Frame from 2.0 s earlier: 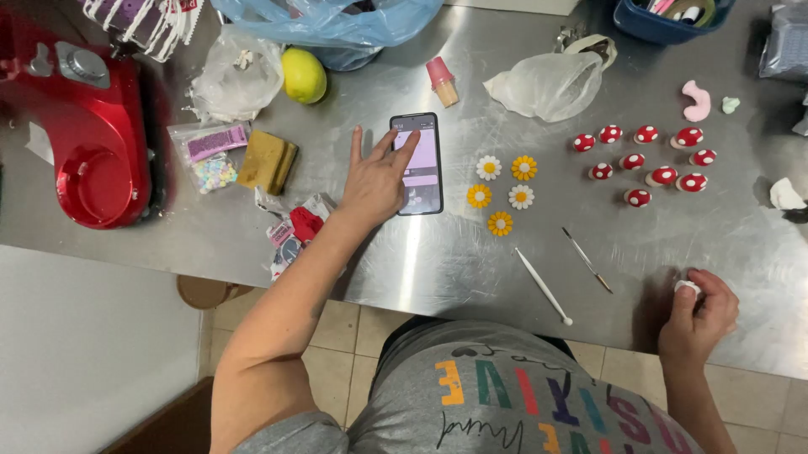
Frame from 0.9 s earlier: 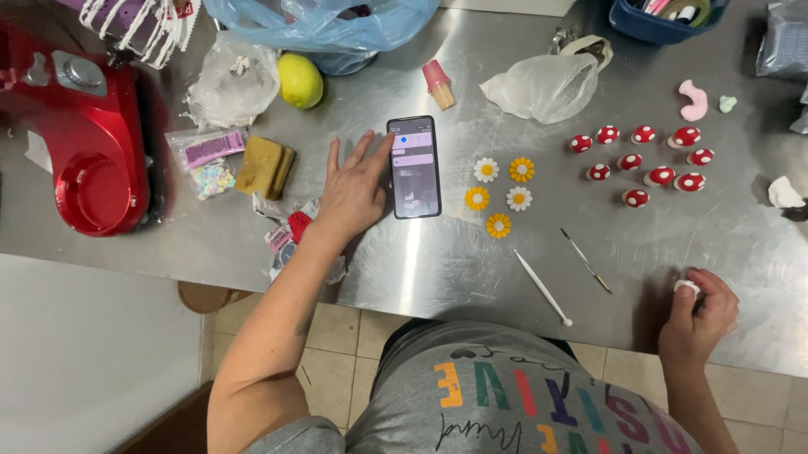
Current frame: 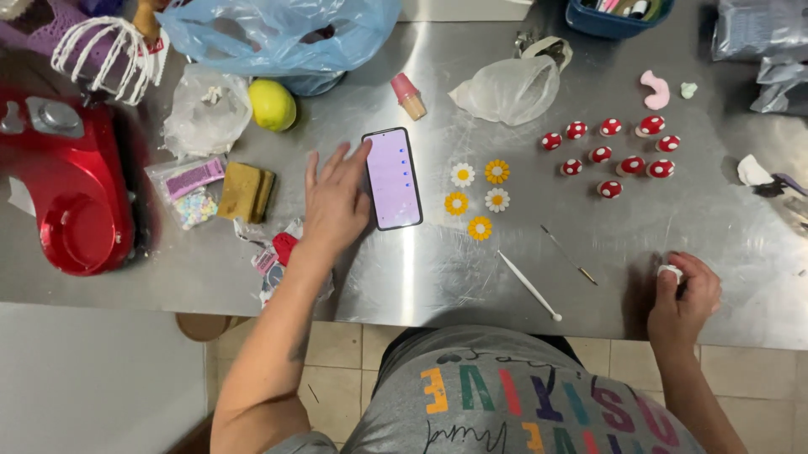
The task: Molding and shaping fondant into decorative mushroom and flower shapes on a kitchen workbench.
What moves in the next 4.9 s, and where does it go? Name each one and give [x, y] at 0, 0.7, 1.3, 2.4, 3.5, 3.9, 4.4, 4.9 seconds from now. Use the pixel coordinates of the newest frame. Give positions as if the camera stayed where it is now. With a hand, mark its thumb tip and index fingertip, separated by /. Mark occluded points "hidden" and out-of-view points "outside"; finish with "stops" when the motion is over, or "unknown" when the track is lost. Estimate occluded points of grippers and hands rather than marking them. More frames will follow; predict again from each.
small white fondant lump: [670, 271] [656, 272] [692, 289] [704, 255] [720, 278] [678, 272] [682, 284] [775, 310]
flat white fondant scrap: [754, 170] [754, 170] [754, 170] [740, 223] hidden hidden hidden hidden
left hand: [355, 201]/[367, 145] [568, 313]/[599, 305] [689, 282]/[686, 285] [712, 262]/[698, 250] [732, 285]/[714, 267] [683, 270]/[668, 258] [680, 289]/[667, 270] [772, 301]/[766, 294]
right hand: [670, 270]/[671, 260] [638, 274]/[667, 263] [703, 295]/[720, 293] [723, 233]/[729, 210] [719, 294]/[729, 275] [681, 283]/[686, 271] [716, 318]/[732, 269] [795, 358]/outside

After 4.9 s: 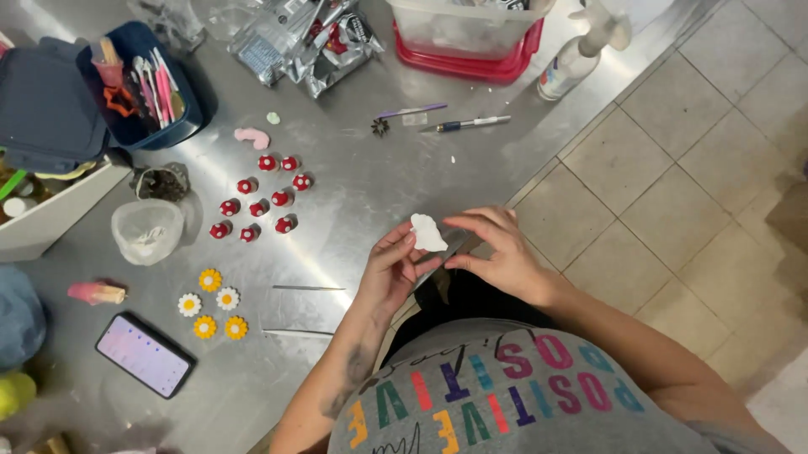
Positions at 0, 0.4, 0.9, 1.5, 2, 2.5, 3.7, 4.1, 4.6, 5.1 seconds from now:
small white fondant lump: [427, 233] [453, 229] [504, 189] [501, 189] [447, 190] [419, 189] [392, 256] [394, 261] [396, 266] [398, 271]
crumpled silver foil wrapper: [452, 3] [452, 3] [452, 3] [452, 3] [452, 3] outside [474, 108] [414, 209] [401, 201] [407, 193]
left hand: [413, 236]/[418, 225] [456, 237]/[442, 217] [517, 199]/[493, 187] [506, 198]/[484, 194] [448, 193]/[435, 185] [415, 189]/[406, 180] [395, 260]/[386, 249] [415, 268]/[398, 248] [392, 245]/[396, 217] [390, 235]/[396, 223]
right hand: [445, 267]/[447, 220] [473, 232]/[476, 224] [520, 188]/[524, 175] [516, 205]/[513, 171] [520, 111]/[521, 98] [489, 22]/outside [554, 57]/[550, 43] [446, 172]/[450, 169] [423, 178]/[424, 174] [426, 150]/[425, 143]

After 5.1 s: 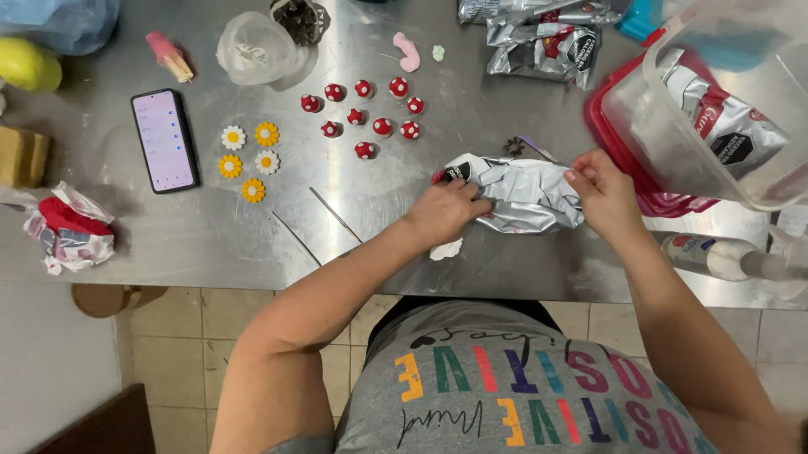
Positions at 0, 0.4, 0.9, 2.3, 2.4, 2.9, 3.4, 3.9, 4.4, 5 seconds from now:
small white fondant lump: [444, 250] [443, 246] [463, 257] [636, 282] [631, 268] [454, 247] [410, 239] [415, 233] [416, 237] [441, 245]
crumpled silver foil wrapper: [515, 194] [516, 189] [521, 185] [754, 140] [731, 69] stops
left hand: [466, 215]/[482, 210] [464, 215]/[478, 207] [467, 212]/[485, 197] [764, 100]/[785, 97] [788, 96]/outside [428, 248]/[441, 254] [390, 241]/[403, 238] [392, 234]/[410, 233] [414, 244]/[413, 241] [447, 253]/[442, 230]
right hand: [567, 174]/[573, 167] [456, 261]/[452, 255] [466, 270]/[458, 243] [654, 302]/[628, 269] [644, 288]/[622, 252] [440, 264]/[441, 233] [389, 259]/[396, 209] [401, 249]/[407, 211] [403, 249]/[402, 227] [449, 99]/[447, 72]

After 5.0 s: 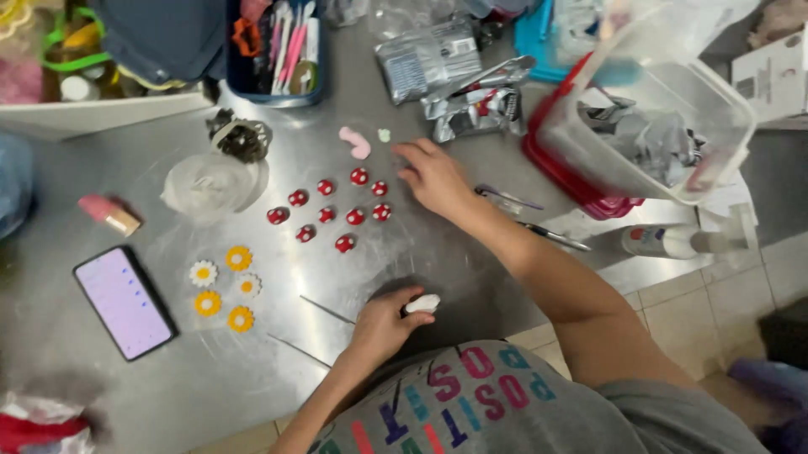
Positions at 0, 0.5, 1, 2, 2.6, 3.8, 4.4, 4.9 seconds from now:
small white fondant lump: [423, 304] [436, 300] [459, 290] [439, 309] stops
crumpled silver foil wrapper: [644, 141] [644, 141] [640, 134] [793, 126] [744, 141] [745, 136] [774, 128] [776, 148]
flat silver foil wrapper with red label: hidden hidden hidden [583, 143] [602, 197] [558, 27] [489, 23] [489, 23]
left hand: [434, 315]/[421, 291] [437, 310]/[428, 292] [460, 298]/[453, 275] [660, 184]/[671, 188] [625, 162]/[653, 169] outside [646, 130]/[689, 130] [586, 185]/[573, 168]
right hand: [400, 174]/[394, 151] [592, 98]/[574, 94] [637, 129]/[653, 106] [805, 98]/outside [750, 123]/[743, 116] [779, 111]/[777, 97] outside outside

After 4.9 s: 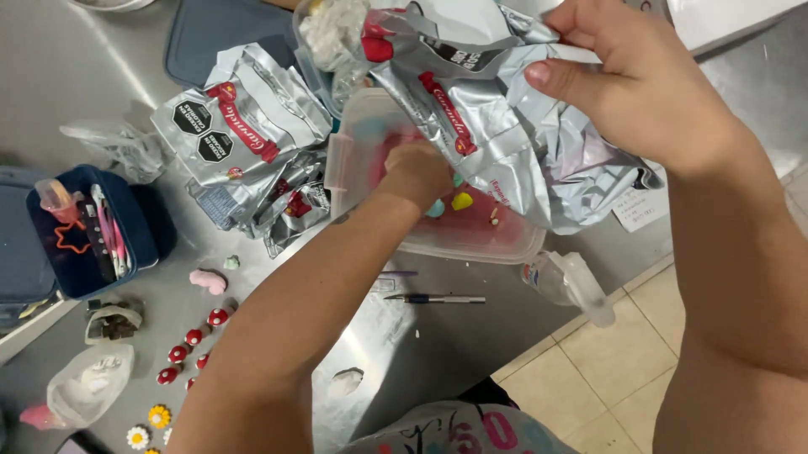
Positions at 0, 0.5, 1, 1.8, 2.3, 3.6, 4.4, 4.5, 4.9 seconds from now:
crumpled silver foil wrapper: [505, 120] [514, 119] [520, 113] [450, 136] [421, 112] [421, 112] hidden hidden hidden
teal fondant lump: [414, 173] [427, 165] [439, 159] [315, 380] [318, 395] [324, 373] [329, 374] [325, 375] [332, 364]
light blue fondant lump: [436, 208] [436, 208] [436, 208] [436, 208] hidden hidden [347, 381] [346, 381] [333, 388]
small yellow fondant lump: [462, 201] [462, 201] [462, 201] [462, 201] hidden hidden [335, 380] [335, 377] [324, 384]
left hand: [446, 180]/[437, 161] [450, 172]/[462, 166] [449, 187]/[446, 171] [310, 394]/[315, 367] [311, 408]/[315, 389] [316, 396]/[311, 371] [327, 408]/[315, 374] [330, 420]/[312, 376] [336, 404]/[319, 371]
right hand: [528, 69]/[535, 61] [539, 74]/[531, 47] [548, 69]/[551, 17] [456, 111]/[459, 88] [408, 157]/[406, 160] unknown

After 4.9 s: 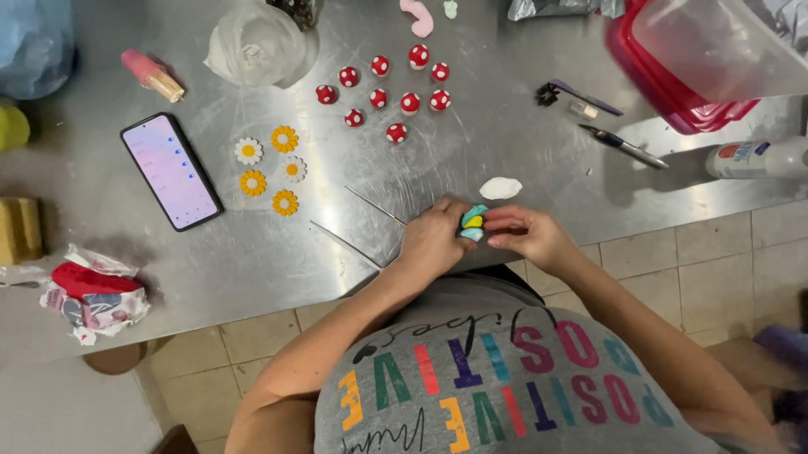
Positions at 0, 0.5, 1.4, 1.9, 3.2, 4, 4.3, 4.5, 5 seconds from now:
small white fondant lump: [500, 188] [500, 197] [557, 153] stops
teal fondant lump: [473, 213] [473, 219] [496, 224] [499, 222] [499, 231] [508, 223] stops
light blue fondant lump: [472, 233] [473, 239] [495, 236] [499, 233] [499, 219] [508, 211] stops
small yellow fondant lump: [473, 223] [474, 228] [497, 229] [500, 226] [508, 221] [518, 215] stops
left hand: [474, 248]/[468, 210] [476, 253]/[471, 209] [506, 243]/[497, 226] [505, 242]/[497, 224] [221, 160]/[192, 135] [113, 190]/[107, 163] [127, 195]/[128, 170] [150, 199]/[155, 179] [437, 250]/[439, 238]
right hand: [485, 246]/[484, 219] [496, 208]/[503, 179] [506, 242]/[509, 235] [528, 225]/[530, 227] [507, 230]/[514, 213] [516, 225]/[524, 206] [516, 223]/[525, 204] stops

